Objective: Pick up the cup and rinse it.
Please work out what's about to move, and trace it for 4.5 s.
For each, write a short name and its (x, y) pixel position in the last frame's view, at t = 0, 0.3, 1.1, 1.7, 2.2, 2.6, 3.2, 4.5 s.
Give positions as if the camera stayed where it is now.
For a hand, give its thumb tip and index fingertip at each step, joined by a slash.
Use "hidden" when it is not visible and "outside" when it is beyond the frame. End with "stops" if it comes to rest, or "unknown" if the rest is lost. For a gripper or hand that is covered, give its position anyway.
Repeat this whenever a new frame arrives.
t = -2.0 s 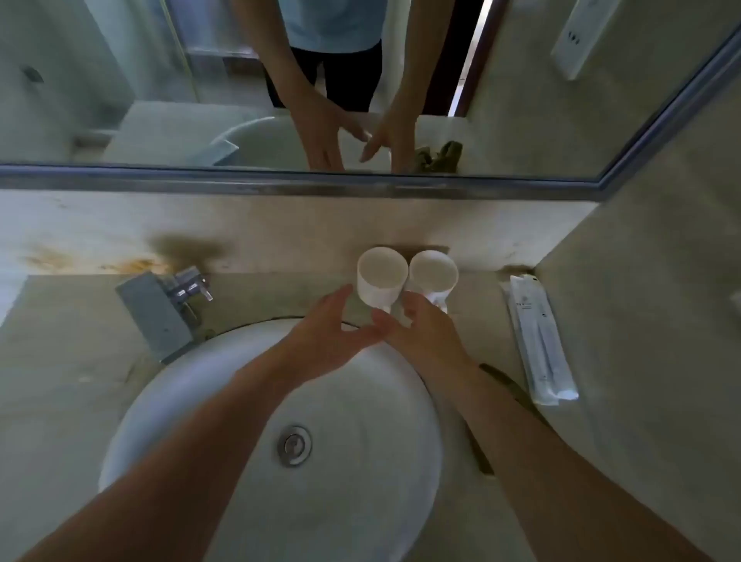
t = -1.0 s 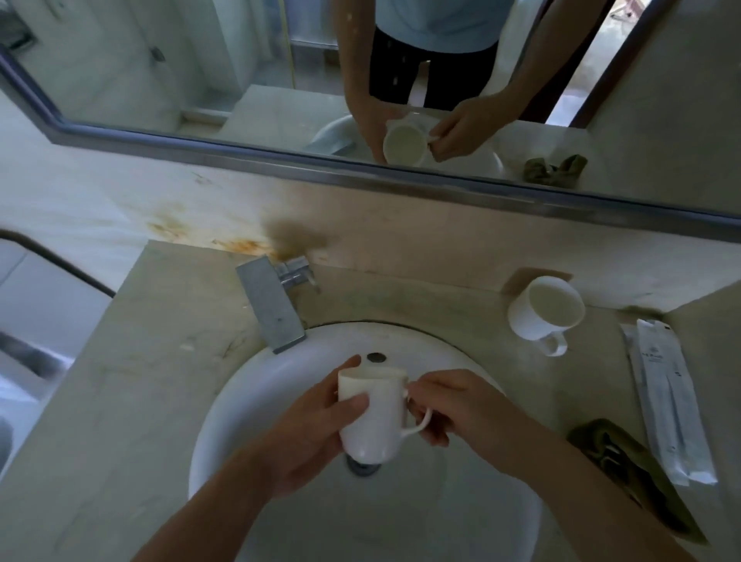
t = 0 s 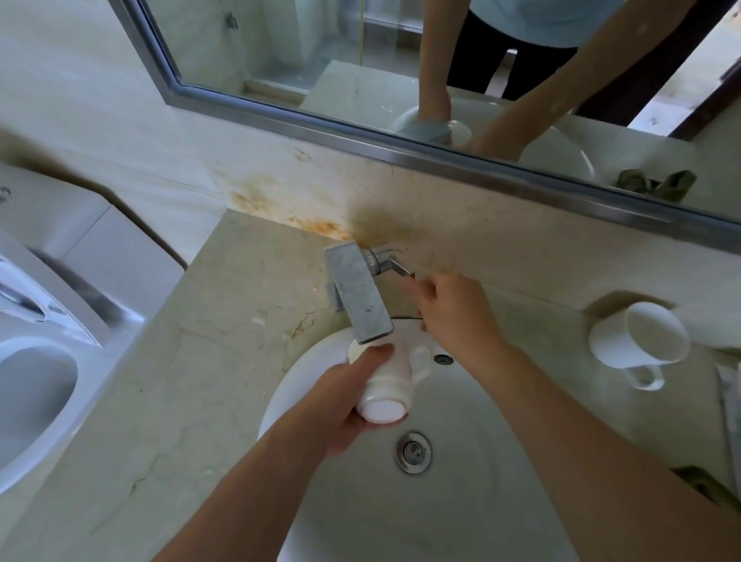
white ceramic mug: (384, 382) (390, 385) (397, 364) (396, 374) (400, 393) (398, 369) (390, 374) (390, 384)
left hand: (397, 349)/(395, 360) (411, 383)/(392, 349) (361, 380)/(367, 392) (368, 386)/(359, 390) (376, 416)/(383, 428) (372, 378)/(378, 384) (351, 366)/(355, 359) (387, 342)/(393, 342)
right hand: (404, 278)/(425, 312) (425, 364)/(418, 386) (373, 402)/(407, 337) (417, 354)/(397, 355) (412, 363)/(404, 366) (412, 331)/(399, 348) (388, 345)/(389, 370) (406, 353)/(393, 366)

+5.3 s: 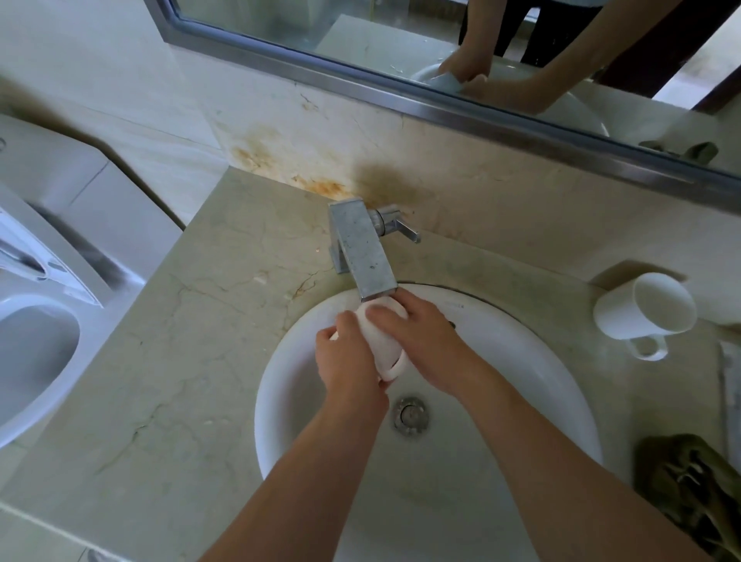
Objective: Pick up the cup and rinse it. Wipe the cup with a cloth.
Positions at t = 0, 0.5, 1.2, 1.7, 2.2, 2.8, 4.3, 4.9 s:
white ceramic mug: (382, 336) (402, 328) (392, 331) (405, 335) (411, 343) (525, 370) (614, 399) (608, 389)
dark olive cloth: (688, 496) (688, 496) (688, 496) (688, 496) (688, 496) (688, 496) (651, 412) (677, 417)
chrome faucet lever: (406, 231) (406, 231) (406, 231) (406, 231) (405, 231) (420, 238) stops
left hand: (350, 314)/(356, 315) (385, 295)/(382, 297) (380, 339)/(381, 312) (392, 311)/(418, 325) (399, 310)/(427, 321) (511, 375)/(518, 384) (622, 381)/(602, 372) (634, 389)/(584, 346)
right hand: (370, 305)/(363, 299) (385, 334)/(397, 294) (412, 317)/(395, 317) (380, 351)/(424, 295) (424, 265)/(414, 219) (520, 380)/(544, 362) (720, 395)/(666, 373) (673, 404)/(689, 389)

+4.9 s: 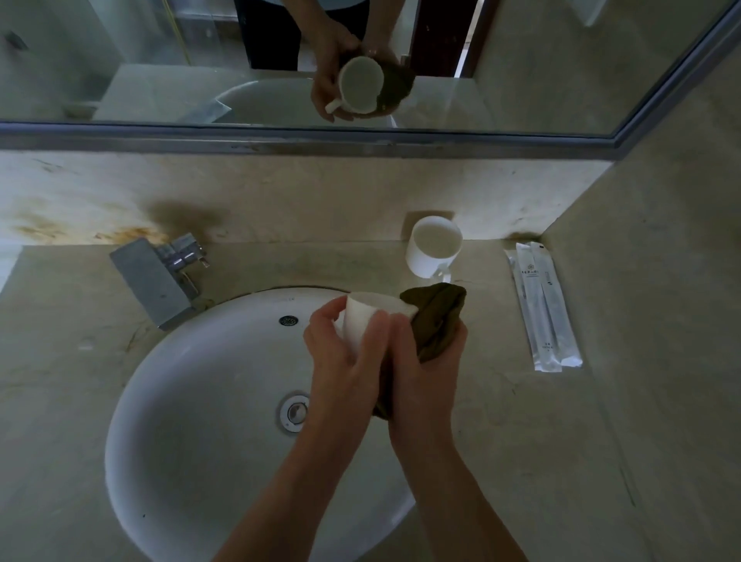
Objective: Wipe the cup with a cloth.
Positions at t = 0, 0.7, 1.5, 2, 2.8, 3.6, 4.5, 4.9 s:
white ceramic mug: (373, 324) (368, 324) (327, 343) (324, 337) (328, 343) (312, 338) (316, 346) (318, 353)
dark olive cloth: (428, 324) (400, 337) (370, 335) (397, 309) (353, 372) (347, 367) (357, 373) (353, 379)
left hand: (382, 317)/(352, 298) (378, 310)/(355, 286) (334, 328)/(353, 311) (319, 340)/(318, 308) (319, 297)/(345, 342) (308, 298)/(331, 306) (308, 334)/(330, 327) (305, 315)/(338, 336)
right hand: (396, 317)/(426, 300) (412, 299)/(392, 298) (375, 296)/(369, 282) (387, 300)/(412, 260) (347, 377)/(329, 360) (349, 371)/(326, 359) (359, 369)/(323, 356) (339, 363)/(310, 342)

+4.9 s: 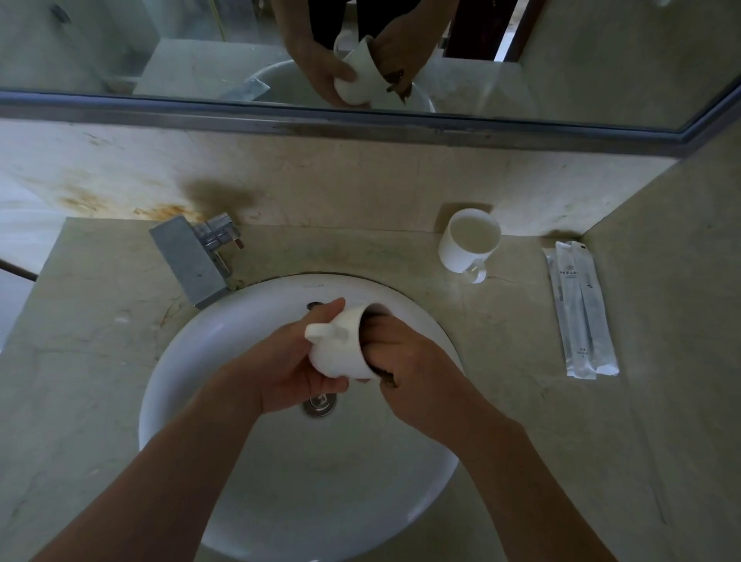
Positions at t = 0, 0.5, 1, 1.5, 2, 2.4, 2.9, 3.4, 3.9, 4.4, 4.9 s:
white ceramic mug: (348, 342) (348, 321) (344, 314) (391, 307) (403, 285) (403, 260) (395, 265) (377, 289) (376, 305) (392, 285) (404, 233)
dark olive cloth: (383, 371) (400, 355) (410, 334) (428, 323) (451, 301) (455, 289) (431, 308) (430, 338) (482, 342) (484, 361) (484, 361)
left hand: (339, 303)/(369, 327) (351, 310)/(335, 285) (313, 301)/(325, 301) (375, 291)/(389, 287) (419, 319)/(399, 260) (432, 284)/(400, 233) (424, 286)/(389, 238) (403, 314)/(369, 252) (401, 337)/(367, 274) (424, 312)/(383, 260) (437, 250)/(388, 213)
right hand: (371, 354)/(341, 331) (388, 342)/(377, 320) (401, 325)/(419, 294) (391, 334)/(429, 280) (433, 302)/(451, 266) (441, 297)/(457, 256) (424, 310)/(432, 267) (428, 352)/(428, 305) (482, 401)/(474, 356) (419, 320)/(424, 278) (427, 268)/(431, 229)

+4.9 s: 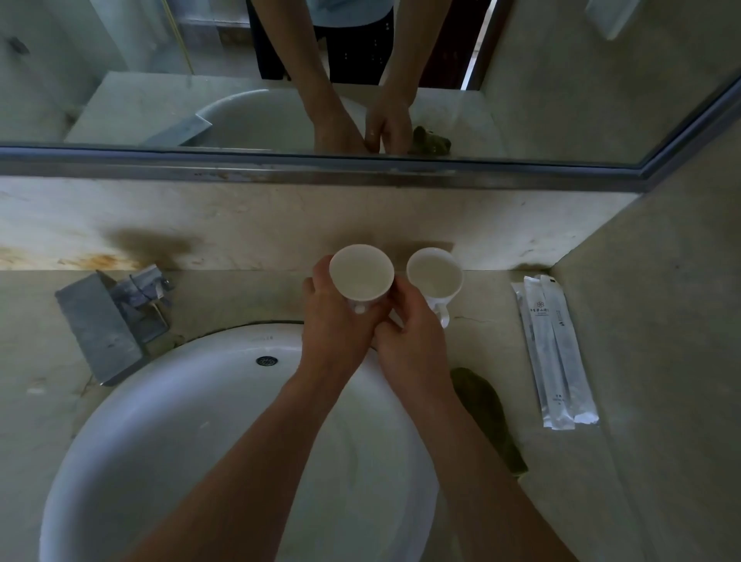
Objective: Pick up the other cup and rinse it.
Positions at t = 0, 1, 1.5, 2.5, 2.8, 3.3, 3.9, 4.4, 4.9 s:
white ceramic mug: (434, 279) (434, 279) (430, 285) (183, 421) (174, 406) (175, 405) (176, 402) (191, 397) (200, 410)
left hand: (393, 297)/(340, 258) (377, 304)/(324, 258) (407, 332)/(421, 297) (170, 408)/(196, 401) (151, 376)/(174, 378) (152, 378)/(181, 383) (167, 413)/(177, 387) (182, 419)/(181, 397) (171, 422)/(174, 416)
right hand: (383, 318)/(385, 274) (433, 309)/(444, 297) (440, 313)/(433, 334) (212, 341)/(221, 371) (169, 302)/(187, 322) (190, 323)/(211, 357) (196, 392)/(222, 399) (153, 456)/(188, 344) (194, 381)/(192, 407)

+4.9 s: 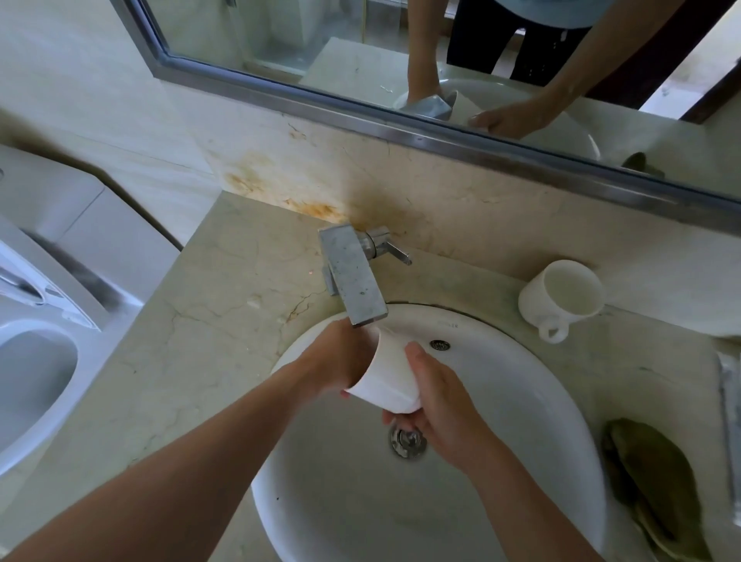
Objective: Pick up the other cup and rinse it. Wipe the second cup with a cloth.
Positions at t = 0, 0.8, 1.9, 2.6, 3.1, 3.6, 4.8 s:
white ceramic mug: (387, 371) (378, 351) (388, 352) (397, 361) (371, 364) (422, 402) (471, 418)
dark olive cloth: (655, 489) (655, 489) (655, 489) (655, 489) (655, 489) (655, 489) (709, 521)
left hand: (357, 371)/(359, 367) (367, 380)/(376, 379) (379, 369)/(383, 394) (374, 361)/(372, 376) (352, 341)/(350, 354) (396, 371)/(401, 387) (479, 380)/(474, 397)
right hand: (409, 346)/(384, 366) (389, 309)/(393, 321) (402, 323)/(386, 324) (426, 347)/(404, 334) (416, 294)/(402, 260) (443, 370)/(421, 371) (589, 451)/(622, 433)

